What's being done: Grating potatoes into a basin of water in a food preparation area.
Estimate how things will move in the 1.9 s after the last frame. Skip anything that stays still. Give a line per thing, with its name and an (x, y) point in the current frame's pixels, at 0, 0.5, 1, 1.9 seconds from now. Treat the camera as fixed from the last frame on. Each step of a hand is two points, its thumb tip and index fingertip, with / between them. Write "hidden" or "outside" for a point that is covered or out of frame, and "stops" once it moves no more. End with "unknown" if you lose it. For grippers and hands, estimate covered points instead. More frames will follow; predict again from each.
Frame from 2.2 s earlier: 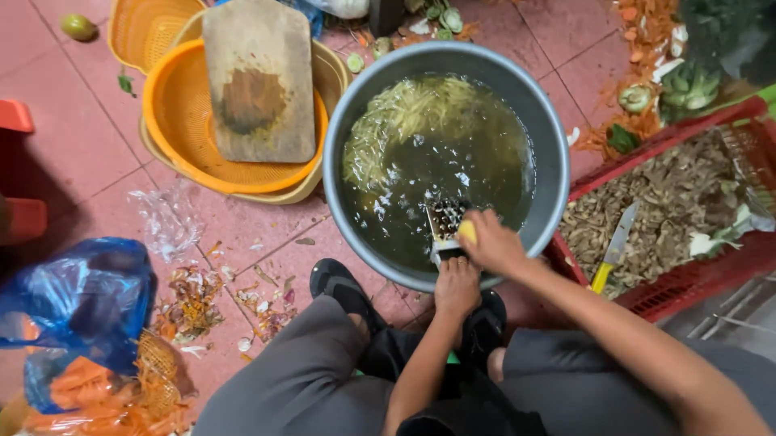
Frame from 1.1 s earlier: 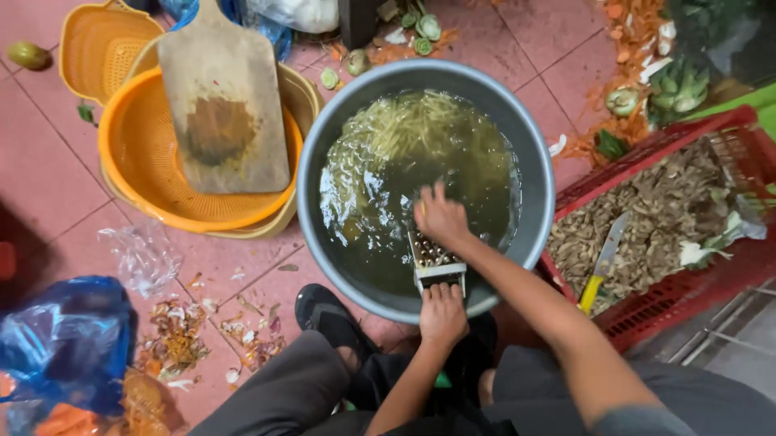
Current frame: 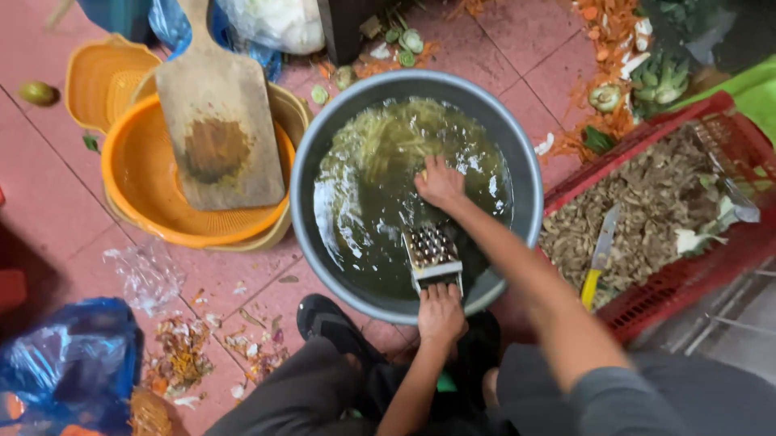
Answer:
peeled yellow potato: (426, 176) (419, 229) (409, 212) (411, 225)
left hand: (454, 300)/(452, 295) (464, 305)/(459, 293) (460, 287)/(453, 287) (453, 281)/(447, 286)
right hand: (417, 180)/(428, 158) (412, 232)/(417, 221) (402, 214)/(408, 200) (403, 225)/(409, 206)

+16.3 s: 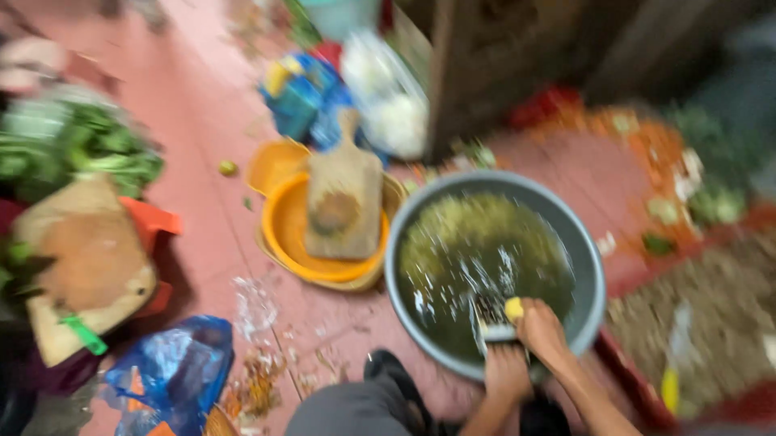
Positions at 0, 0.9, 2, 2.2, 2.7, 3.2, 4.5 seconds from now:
peeled yellow potato: (514, 309) (506, 331) (484, 307) (478, 283) (499, 315) (483, 282) (494, 329)
left hand: (526, 366)/(515, 351) (522, 378)/(516, 365) (522, 377)/(512, 367) (515, 375)/(508, 365) (514, 372)/(510, 366) (512, 380)/(509, 372) (513, 379)/(511, 369)
right hand: (520, 318)/(521, 305) (515, 337)/(512, 317) (492, 322)/(490, 305) (481, 293)/(482, 280) (507, 321)/(506, 309) (485, 285)/(486, 272) (497, 344)/(500, 330)

